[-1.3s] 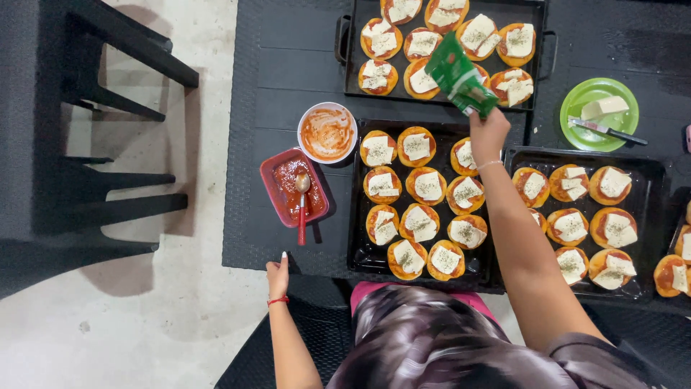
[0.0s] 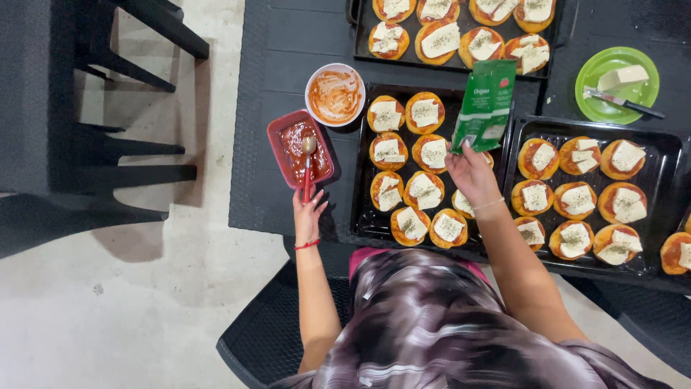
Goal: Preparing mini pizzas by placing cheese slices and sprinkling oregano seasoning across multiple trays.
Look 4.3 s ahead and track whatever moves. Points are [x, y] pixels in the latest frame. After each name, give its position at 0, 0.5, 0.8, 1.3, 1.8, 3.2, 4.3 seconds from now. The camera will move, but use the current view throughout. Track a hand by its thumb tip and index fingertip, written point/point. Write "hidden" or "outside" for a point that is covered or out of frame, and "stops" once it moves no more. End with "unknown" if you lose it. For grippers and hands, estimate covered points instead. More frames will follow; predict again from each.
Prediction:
green oregano packet: [485, 106] [426, 181] [362, 193] [309, 179] [319, 181] [410, 218] [410, 218]
red-handled spoon: [308, 169] [283, 150] [283, 150] [283, 150] [283, 150] hidden hidden
left hand: [317, 200]/[300, 184] [311, 199]/[296, 183] [360, 220]/[349, 203] [307, 190]/[293, 183] [311, 193]/[293, 187] [487, 284]/[477, 275] [506, 303]/[495, 293]
right hand: [464, 142]/[464, 140] [420, 214]/[417, 210] [368, 227]/[361, 213] [428, 246]/[417, 229] [502, 270]/[491, 250] outside/[690, 269] outside

